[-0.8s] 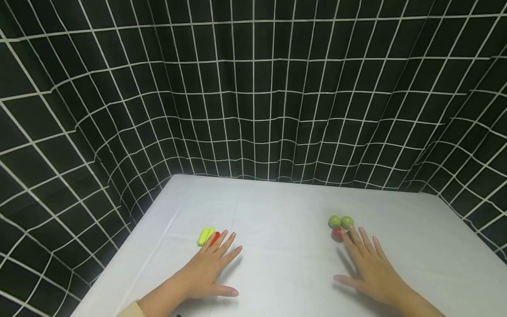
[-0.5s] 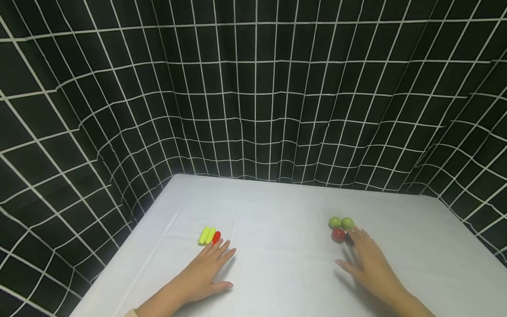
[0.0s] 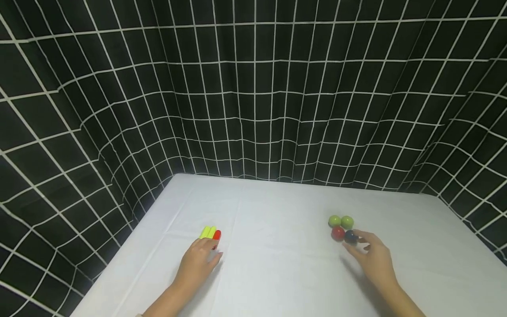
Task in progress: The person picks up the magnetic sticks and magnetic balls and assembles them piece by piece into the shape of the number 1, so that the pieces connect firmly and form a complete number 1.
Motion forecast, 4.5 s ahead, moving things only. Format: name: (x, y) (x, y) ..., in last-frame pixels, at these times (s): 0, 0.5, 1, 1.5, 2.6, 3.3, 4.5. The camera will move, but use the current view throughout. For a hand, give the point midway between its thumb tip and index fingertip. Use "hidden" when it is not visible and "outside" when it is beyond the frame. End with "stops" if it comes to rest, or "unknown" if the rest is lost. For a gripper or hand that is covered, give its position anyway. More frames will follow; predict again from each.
red magnetic stick: (216, 237) (216, 239) (216, 239) (216, 239) (216, 239) (225, 243) (255, 246)
left hand: (224, 251) (220, 250) (219, 247) (220, 245) (220, 243) (230, 247) (260, 249)
right hand: (355, 238) (362, 233) (364, 233) (362, 233) stops

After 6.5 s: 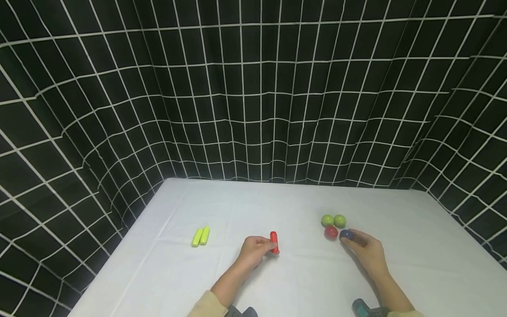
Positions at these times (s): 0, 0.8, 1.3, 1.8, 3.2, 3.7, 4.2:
blue magnetic ball: (346, 236) (347, 236) (346, 236) (346, 240) (327, 249) (313, 246) (301, 238)
right hand: (352, 233) (352, 234) (352, 234) (352, 237) (331, 246) (318, 244) (305, 237)

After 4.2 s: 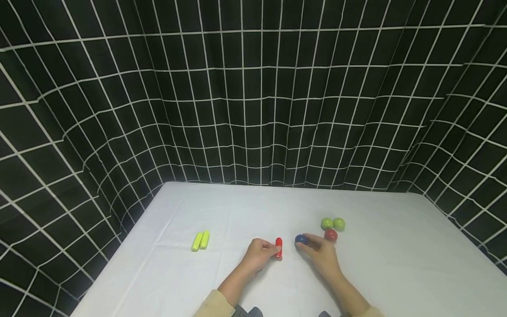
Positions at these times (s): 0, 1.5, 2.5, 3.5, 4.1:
blue magnetic ball: (301, 240) (283, 230) (281, 232) stops
right hand: (305, 239) (287, 229) stops

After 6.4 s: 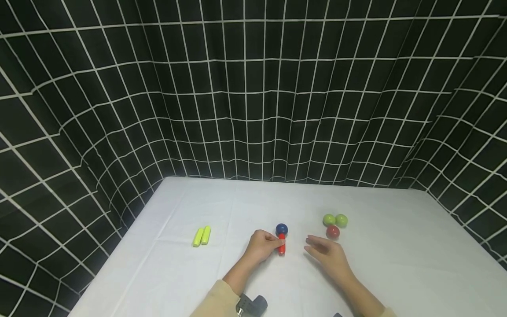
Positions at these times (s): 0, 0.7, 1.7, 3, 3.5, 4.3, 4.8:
red magnetic ball: (333, 232) (333, 232) (333, 232) (333, 231) (333, 233) (328, 236) (320, 239)
right hand: (311, 242) (325, 248) (344, 241) (340, 231) (339, 233) (333, 236) (325, 240)

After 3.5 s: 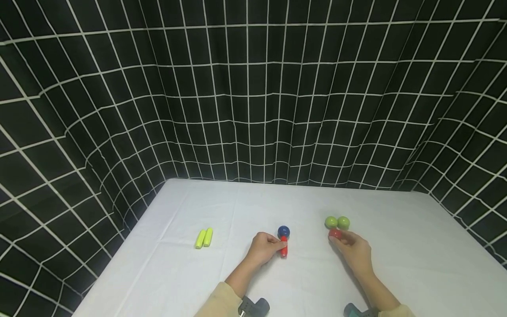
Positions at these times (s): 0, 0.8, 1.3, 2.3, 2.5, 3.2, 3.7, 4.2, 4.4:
red magnetic ball: (335, 235) (330, 239) (322, 241) (306, 250) (303, 253) (295, 260) (288, 262) stops
right hand: (342, 235) (336, 239) (327, 242) (309, 251) (306, 254) (296, 262) (291, 265) stops

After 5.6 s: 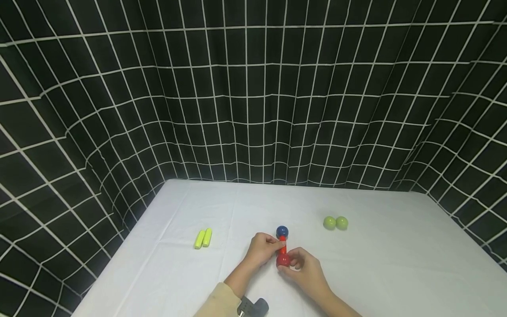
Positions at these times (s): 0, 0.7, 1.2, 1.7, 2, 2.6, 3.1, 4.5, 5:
left hand: (288, 246) (288, 247) (287, 249) (283, 253) (277, 255) (250, 252) (230, 255) (214, 252) (214, 247)

